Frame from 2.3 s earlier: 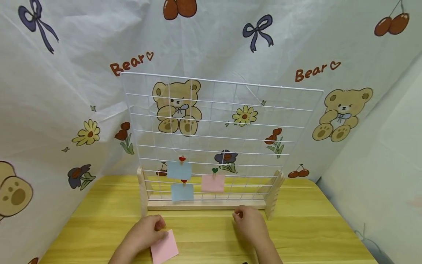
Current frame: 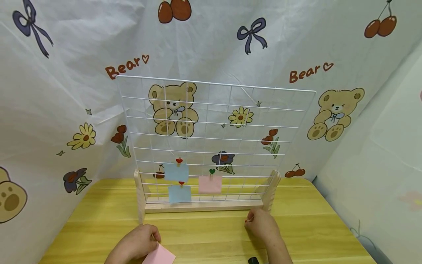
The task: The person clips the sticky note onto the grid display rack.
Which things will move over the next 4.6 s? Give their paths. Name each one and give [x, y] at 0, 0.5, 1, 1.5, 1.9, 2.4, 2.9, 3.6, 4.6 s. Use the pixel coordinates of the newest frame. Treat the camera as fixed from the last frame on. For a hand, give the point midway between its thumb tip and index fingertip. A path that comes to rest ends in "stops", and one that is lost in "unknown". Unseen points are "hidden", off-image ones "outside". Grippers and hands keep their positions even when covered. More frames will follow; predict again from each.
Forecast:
pink sticky note: [160, 257] [161, 256] [161, 255] [162, 256] [162, 257] [164, 256] [165, 255] [171, 252] [194, 223]
left hand: [160, 245] [161, 244] [161, 244] [162, 245] [162, 245] [164, 244] [164, 244] [169, 240] [185, 224]

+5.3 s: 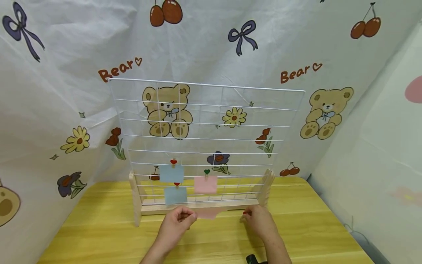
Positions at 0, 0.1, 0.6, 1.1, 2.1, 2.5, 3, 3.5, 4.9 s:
pink sticky note: [208, 213] [210, 212] [219, 201] [229, 191] [238, 177] stops
small wooden clip with red heart: [243, 217] [242, 217] [242, 219] [243, 218] [243, 220] [243, 219] [241, 214] [239, 214] [243, 193]
left hand: [199, 216] [201, 215] [211, 208] [222, 200] [232, 188] [230, 187] stops
right hand: [247, 217] [247, 218] [246, 219] [246, 218] [246, 220] [246, 219] [245, 215] [244, 214] [250, 195]

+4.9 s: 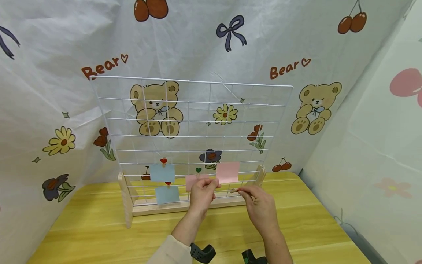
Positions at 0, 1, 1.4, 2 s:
small wooden clip with red heart: [235, 191] [235, 168] [232, 162] [230, 162]
right hand: [242, 192] [242, 169] [238, 161] [234, 162]

